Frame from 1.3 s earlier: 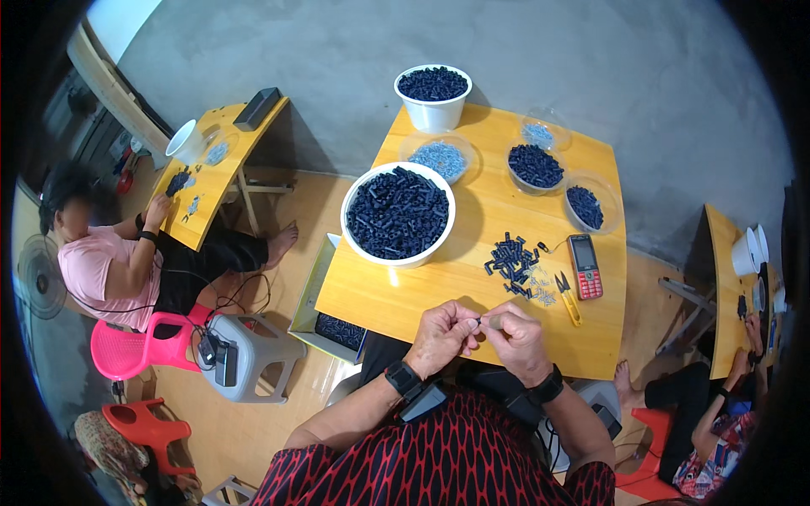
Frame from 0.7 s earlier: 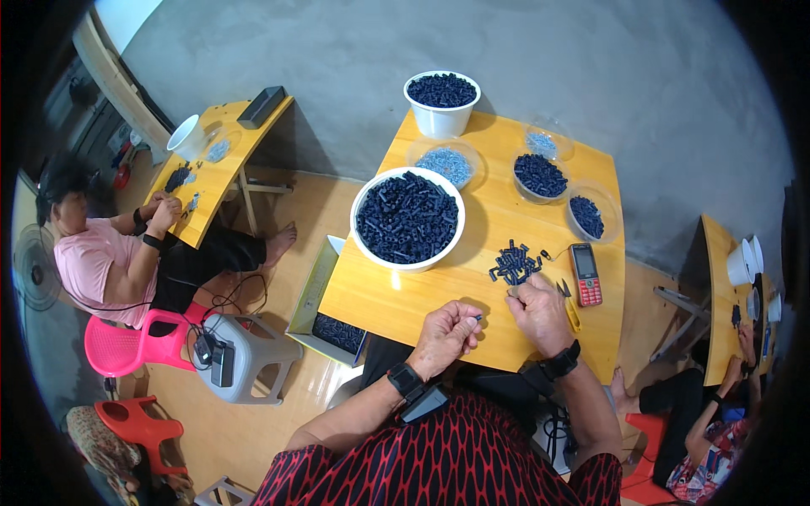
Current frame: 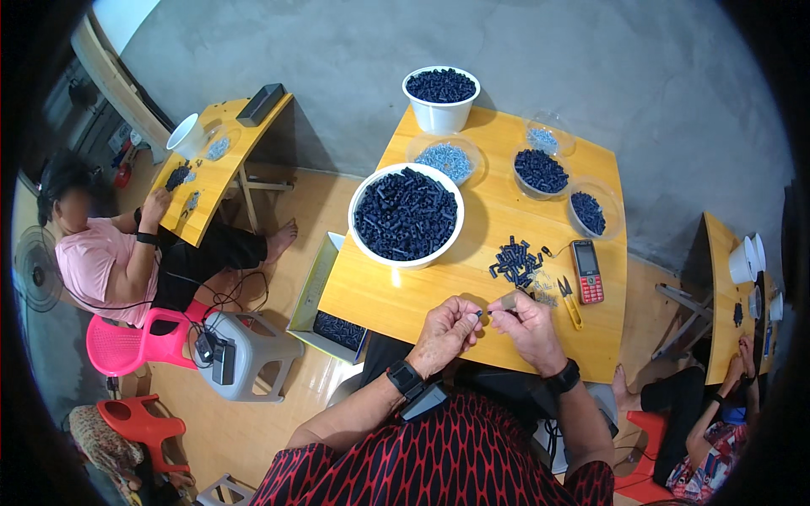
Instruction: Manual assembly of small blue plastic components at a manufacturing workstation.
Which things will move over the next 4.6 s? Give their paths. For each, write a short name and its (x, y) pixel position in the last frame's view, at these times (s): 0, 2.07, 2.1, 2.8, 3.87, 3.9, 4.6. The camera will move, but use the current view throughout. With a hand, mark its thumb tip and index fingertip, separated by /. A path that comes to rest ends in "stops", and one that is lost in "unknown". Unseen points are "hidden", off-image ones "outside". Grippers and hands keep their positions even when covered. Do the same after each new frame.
small dark blue plastic tube: (478, 314) (481, 315) (481, 315) (487, 326) (292, 301) (291, 301) hidden
left hand: (476, 315)/(479, 313) (479, 315)/(480, 316) (479, 315)/(480, 317) (479, 323)/(482, 327) (300, 304)/(301, 308) (295, 305)/(297, 310) (340, 310)/(331, 303)
right hand: (498, 315)/(495, 310) (493, 320)/(489, 318) (492, 320)/(489, 319) (485, 332)/(489, 318) (524, 302)/(524, 296) (524, 302)/(524, 297) (496, 333)/(494, 329)

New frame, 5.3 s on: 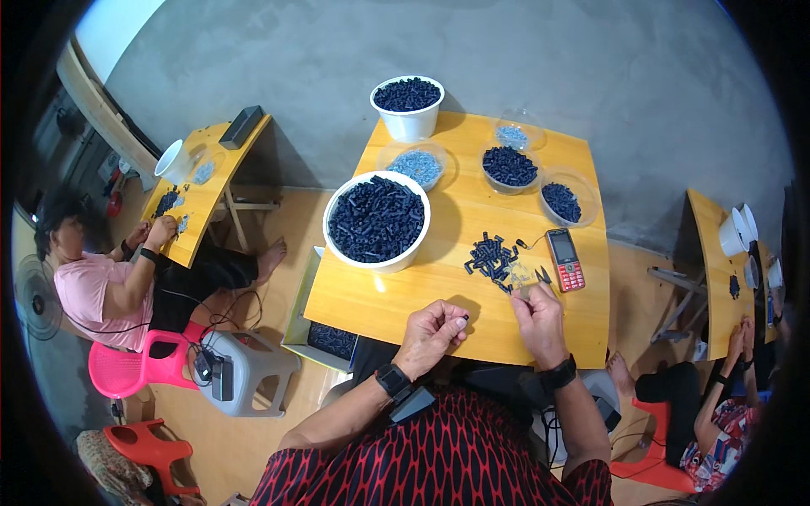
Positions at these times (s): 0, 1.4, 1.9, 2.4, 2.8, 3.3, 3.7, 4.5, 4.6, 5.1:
tiny light blue plastic insert: hidden (506, 311) (468, 315) (467, 316) hidden hidden hidden hidden hidden hidden
right hand: (517, 300)/(519, 300) (499, 312)/(501, 309) (475, 312)/(473, 308) (472, 317)/(471, 312) (471, 317)/(471, 312) (471, 317)/(469, 313) (473, 316)/(470, 312) (472, 319)/(472, 319) stops

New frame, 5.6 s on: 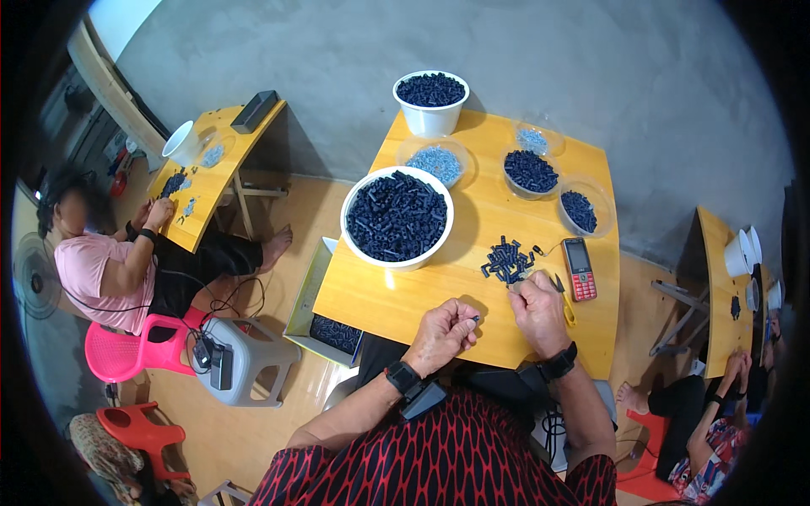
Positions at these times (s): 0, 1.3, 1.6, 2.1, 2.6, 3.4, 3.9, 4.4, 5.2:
small dark blue plastic tube: (476, 318) (457, 304) (463, 305) (469, 310) (473, 312) stops
tiny light blue plastic insert: (478, 318) (457, 303) (464, 304) (472, 309) hidden hidden hidden hidden hidden
small dark blue plastic plug: (510, 286) (473, 315) (479, 310) (481, 304) (478, 308) (479, 309) (477, 313) (478, 310) hidden
left hand: (474, 320)/(475, 318) (462, 309)/(459, 305) (463, 309)/(464, 305) (470, 313)/(469, 310) (473, 313)/(474, 312) (474, 314)/(474, 312) (473, 317)/(474, 318) stops
right hand: (517, 294)/(519, 293) (484, 318)/(478, 308) (487, 314)/(488, 309) (488, 304)/(486, 297) (486, 306)/(483, 302) (484, 306)/(489, 308) (484, 310)/(501, 316) (484, 317)/(486, 318) (485, 316)/(488, 315)

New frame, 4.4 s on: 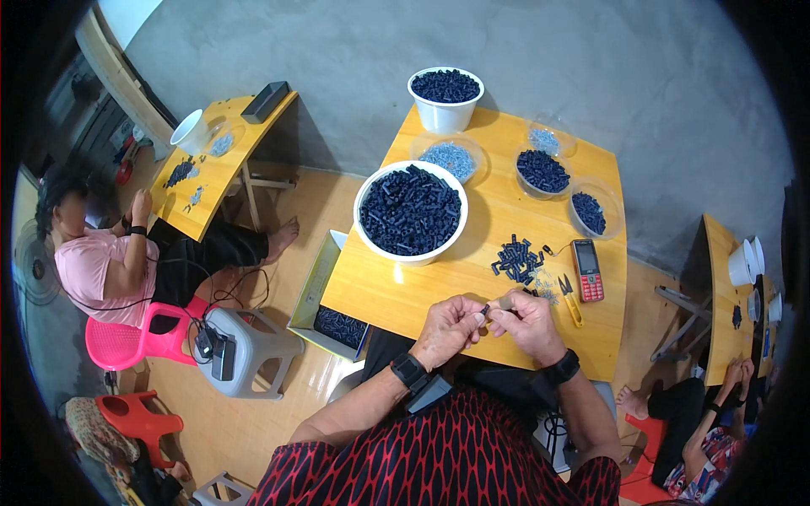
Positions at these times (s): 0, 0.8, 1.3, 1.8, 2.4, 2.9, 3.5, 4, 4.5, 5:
small dark blue plastic tube: (483, 311) (484, 314) (489, 316) (488, 323) (489, 320) (487, 321) (487, 318) (305, 298) hidden hidden
small dark blue plastic tube: hidden hidden hidden hidden hidden hidden (528, 291) (522, 291) (518, 304) (469, 341)
left hand: (482, 312)/(482, 313) (483, 315)/(485, 318) (483, 315)/(485, 316) (486, 323)/(485, 330) (487, 315)/(489, 321) (485, 320)/(487, 328) (486, 320)/(486, 325) (311, 300)/(309, 305) (323, 308)/(326, 307) (466, 346)/(467, 336)
right hand: (493, 315)/(495, 316) (494, 313)/(498, 312) (486, 329)/(492, 308) (489, 336)/(494, 328) (489, 329)/(494, 320) (488, 331)/(490, 320) (494, 339)/(496, 332) (530, 300)/(534, 297) (521, 311)/(519, 306) (479, 342)/(481, 338)

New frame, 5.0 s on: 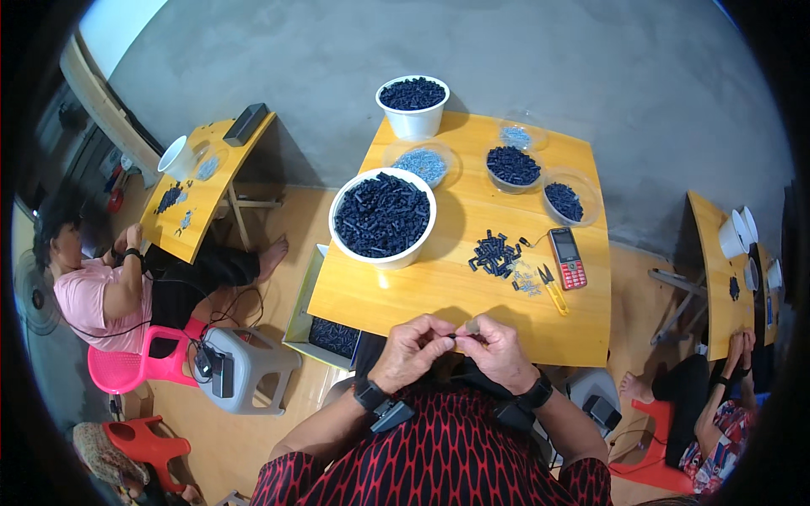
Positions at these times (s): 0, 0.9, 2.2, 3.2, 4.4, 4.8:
small dark blue plastic tube: (452, 336) (470, 312) (474, 313) (471, 312) (468, 305) (469, 305)
tiny light blue plastic insert: hidden hidden (529, 307) (474, 310) hidden hidden
left hand: (450, 342)/(450, 333) (470, 315)/(467, 314) (472, 316)/(473, 315) (470, 314)/(468, 315) (466, 307)/(465, 307) (467, 308)/(466, 307)
right hand: (462, 337)/(464, 333) (536, 305)/(534, 300) (523, 312)/(527, 308) (481, 313)/(482, 308) (502, 276)/(502, 274) (505, 282)/(504, 279)

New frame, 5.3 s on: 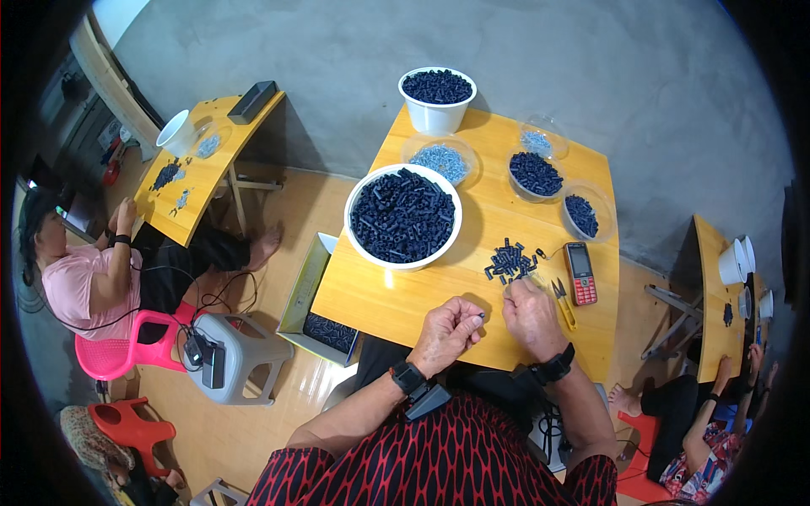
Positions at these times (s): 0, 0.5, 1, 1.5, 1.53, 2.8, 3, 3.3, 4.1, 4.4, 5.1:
small dark blue plastic plug: (504, 295) (486, 309) (484, 312) (482, 315) (482, 315) hidden hidden hidden hidden hidden hidden
small dark blue plastic tube: hidden hidden hidden hidden hidden (530, 297) (530, 297) (530, 297) (525, 298) (526, 303) (474, 336)
left hand: (480, 317)/(480, 316) (480, 315)/(480, 316) (481, 315)/(481, 316) (480, 318)/(478, 320) (480, 318)/(477, 320) (478, 326)/(477, 331) (480, 325)/(477, 330) (480, 320)/(478, 325) (298, 308)/(297, 313) (308, 308)/(304, 309) (468, 338)/(467, 335)
right hand: (513, 300)/(513, 295) (493, 311)/(491, 304) (491, 313)/(489, 308) (489, 315)/(490, 314) (488, 316)/(489, 315) (485, 336)/(495, 333) (482, 337)/(491, 333) (482, 333)/(489, 328) (529, 303)/(533, 303) (529, 309)/(534, 305) (478, 342)/(478, 336)

